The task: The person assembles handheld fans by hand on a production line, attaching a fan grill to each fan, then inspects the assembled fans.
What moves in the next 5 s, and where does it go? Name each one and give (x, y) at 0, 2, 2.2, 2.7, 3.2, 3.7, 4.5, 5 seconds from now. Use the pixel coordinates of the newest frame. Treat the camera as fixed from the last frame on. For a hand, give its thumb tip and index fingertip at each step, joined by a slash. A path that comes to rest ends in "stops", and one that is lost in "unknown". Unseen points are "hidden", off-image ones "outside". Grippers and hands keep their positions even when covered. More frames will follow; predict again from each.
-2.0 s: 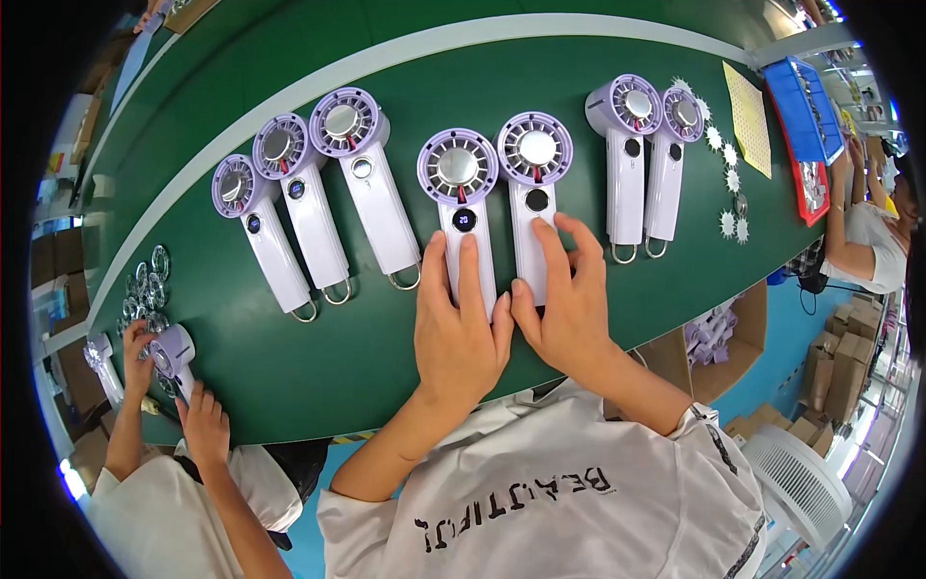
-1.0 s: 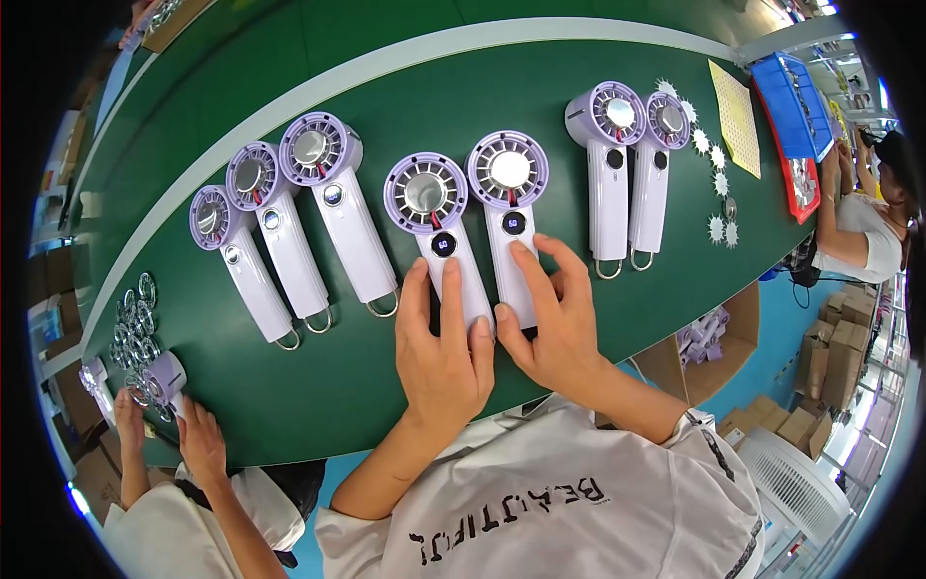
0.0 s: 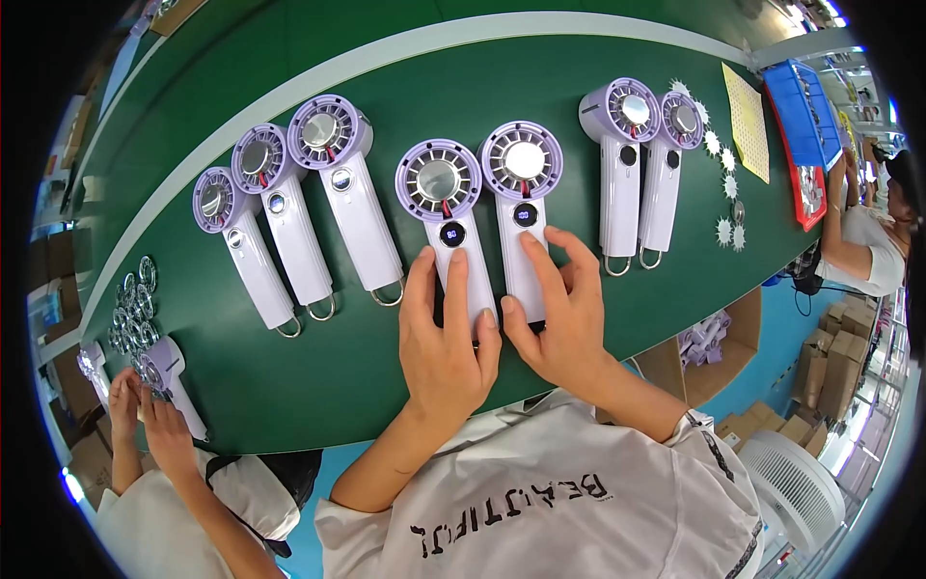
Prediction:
lavender handheld fan: hidden hidden (454, 241) (454, 242) (457, 242) (460, 239) (456, 238) (434, 200)
lavender handheld fan: (525, 223) (527, 223) (524, 222) (525, 223) (528, 223) (529, 221) (526, 220) (505, 183)
right hand: (511, 301)/(526, 238) (510, 300)/(527, 236) (509, 300)/(526, 236) (510, 300)/(528, 236) (512, 300)/(527, 235) (515, 296)/(530, 235) (508, 296)/(525, 235) (486, 269)/(524, 192)

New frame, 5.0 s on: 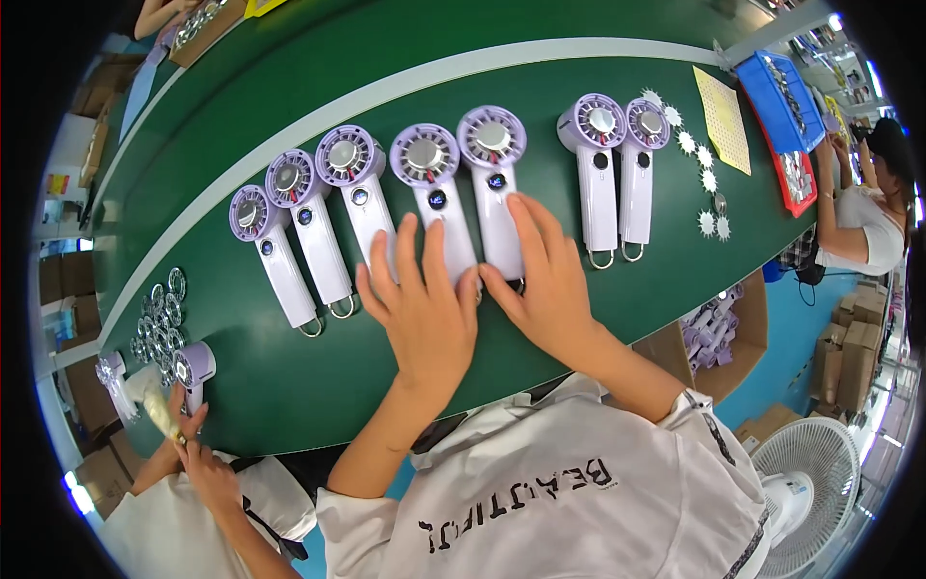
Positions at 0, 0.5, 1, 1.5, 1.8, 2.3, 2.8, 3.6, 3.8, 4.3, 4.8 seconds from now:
lavender handheld fan: (440, 211) (423, 187) stops
lavender handheld fan: (498, 194) (475, 173) (484, 162) stops
lavender handheld fan: (598, 174) (598, 174) (598, 174) (598, 173) (593, 181) (580, 225) (578, 223) (578, 218) (577, 214) (574, 216) (568, 219)
lavender handheld fan: (639, 174) (639, 174) (638, 171) (637, 168) (635, 173) (614, 212) (612, 209) (617, 214) (617, 215) (626, 224) (621, 222)
left hand: (463, 275)/(432, 226) (509, 273)/(510, 214) (510, 243)/(513, 211) (511, 238)/(512, 207) (506, 253)/(507, 223) (579, 279)/(569, 230) (573, 284)/(570, 234) (561, 290)/(562, 238) (561, 290)/(559, 242) (559, 297)/(561, 249) (554, 298)/(545, 248)
right hand: (488, 270)/(514, 199) (597, 221)/(650, 177) unknown

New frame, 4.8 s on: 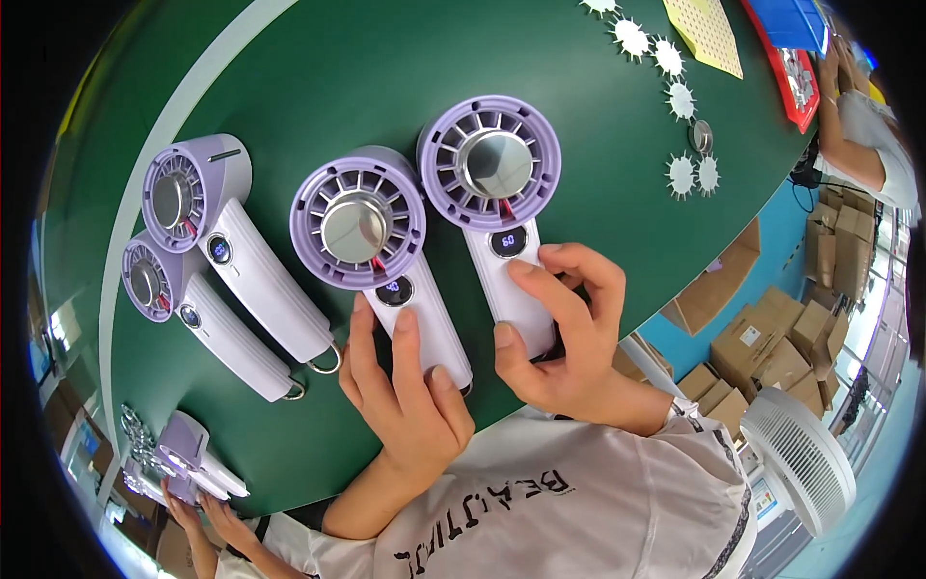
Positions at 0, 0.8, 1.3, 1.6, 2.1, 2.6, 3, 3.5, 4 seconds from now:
lavender handheld fan: (395, 291) (388, 291) (409, 277) (424, 274) (415, 379) (282, 448) (288, 460) (284, 456) (298, 429)
lavender handheld fan: (508, 242) (507, 246) (519, 232) (541, 197) (534, 221) (404, 207) (384, 217) (363, 228) (427, 184)
left hand: (432, 368)/(396, 308) (425, 368)/(390, 311) (477, 347)/(429, 287) (495, 318)/(446, 268) (454, 408)/(441, 359) (335, 477)/(293, 445) (338, 484)/(308, 476) (330, 483)/(296, 475) (351, 458)/(319, 445)
right hand: (502, 325)/(509, 270) (504, 325)/(519, 267) (490, 301)/(573, 201) (516, 261)/(578, 179) (522, 272)/(569, 198) (394, 273)/(432, 192) (370, 291)/(408, 240) (362, 271)/(395, 234) (422, 232)/(458, 188)

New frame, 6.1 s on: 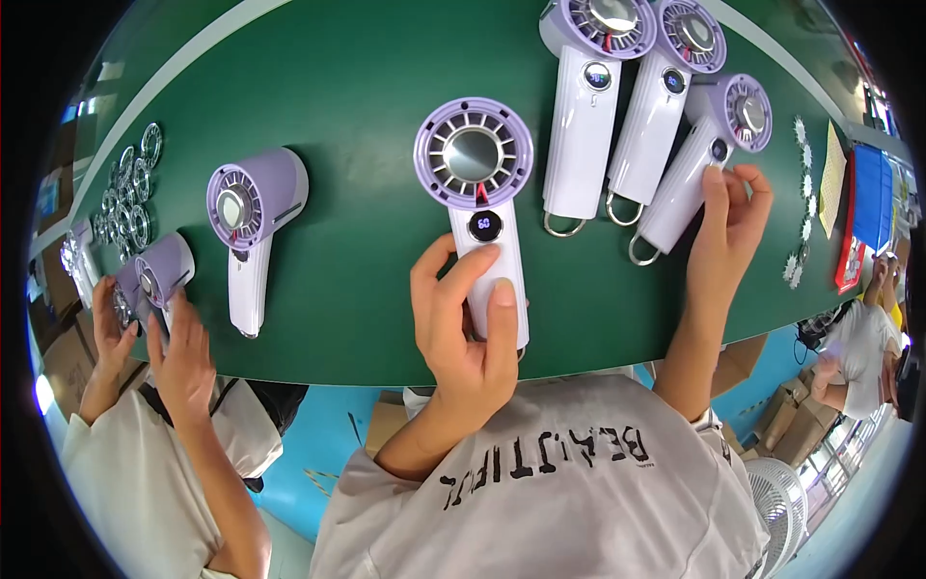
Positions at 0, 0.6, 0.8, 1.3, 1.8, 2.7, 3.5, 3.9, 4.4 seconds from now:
lavender handheld fan: (485, 232) (502, 223) (509, 219) (528, 208) (520, 201) stops
lavender handheld fan: (710, 159) (651, 260) (653, 257) (646, 243) (650, 249) (523, 483) (418, 431) hidden hidden
left hand: (499, 286)/(486, 247) (469, 298)/(434, 263) (466, 294)/(428, 260) (470, 275)/(441, 235) (466, 317)/(428, 283) (507, 501)/(480, 456) (410, 431)/(412, 422) (392, 412)/(389, 397) (455, 285)/(432, 259)
right hand: (715, 170)/(730, 164) (639, 279)/(679, 249) (641, 273)/(684, 240) (636, 264)/(691, 220) (637, 267)/(710, 217) (525, 507)/(565, 411) (419, 364)/(396, 330) (477, 279)/(461, 257) (547, 159)/(597, 91)

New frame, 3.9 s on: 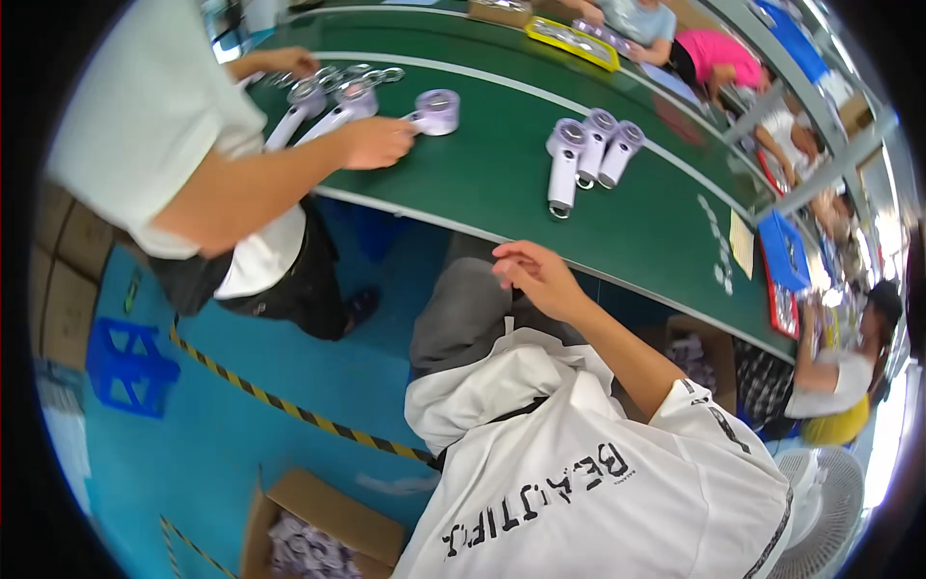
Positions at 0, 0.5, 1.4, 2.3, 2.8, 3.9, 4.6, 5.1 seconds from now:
lavender handheld fan: (595, 146) (595, 146) (578, 136) (540, 111) stops
lavender handheld fan: (619, 152) (619, 152) (605, 136) (572, 114) stops
lavender handheld fan: (566, 164) (566, 164) (551, 150) (616, 175) (608, 180) (611, 181) (603, 171) (603, 174)
left hand: (310, 485)/(314, 470) (496, 254)/(490, 231) (544, 180)/(520, 164) (614, 190)/(597, 176) (604, 207)/(585, 185) (609, 202)/(589, 179) unknown
right hand: (507, 265)/(499, 253) (567, 200)/(594, 179) (554, 180)/(583, 149) (621, 191)/(609, 188) (610, 192)/(601, 188) (611, 191)/(605, 188) (600, 189)/(598, 181) (601, 188)/(598, 181)

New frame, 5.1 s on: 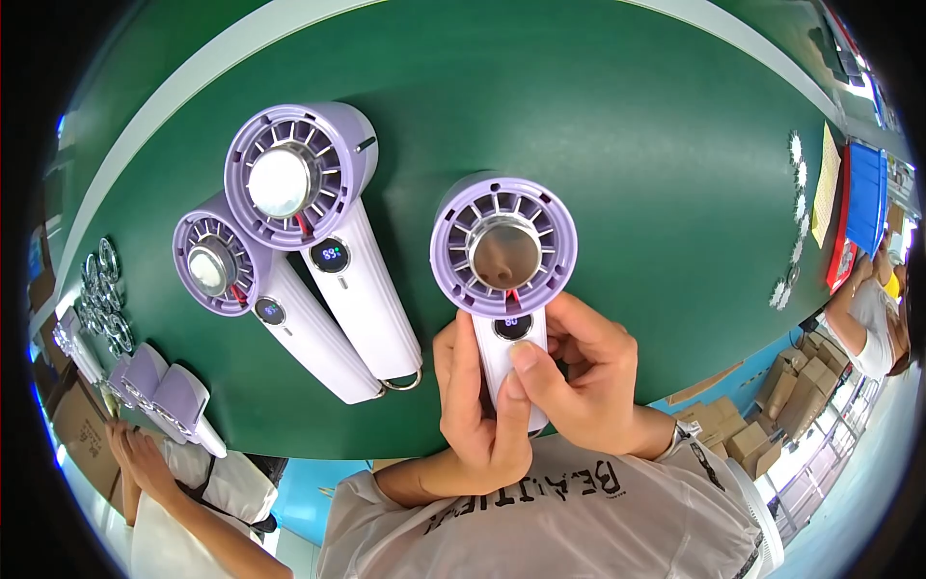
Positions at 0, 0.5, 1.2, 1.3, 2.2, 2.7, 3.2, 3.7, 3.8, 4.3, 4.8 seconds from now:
lavender handheld fan: (512, 320) (511, 318) (499, 292) (499, 289) (510, 291) (507, 294) (505, 278) (513, 226) (494, 218) (493, 257) (485, 270)
left hand: (514, 376)/(465, 297) (513, 376)/(462, 296) (502, 347)/(462, 273) (501, 343)/(462, 271) (504, 341)/(456, 257) (502, 338)/(450, 256) (502, 321)/(461, 251) (473, 378)/(455, 341) (457, 353)/(433, 297) (446, 371)/(440, 330) (447, 380)/(442, 350)
right hand: (512, 353)/(512, 273) (510, 353)/(511, 272) (505, 316)/(492, 259) (505, 313)/(490, 258) (524, 330)/(515, 241) (520, 331)/(516, 242) (521, 306)/(509, 230) (525, 255)/(517, 189) (512, 249)/(511, 181) (505, 299)/(528, 213) (500, 307)/(525, 220)

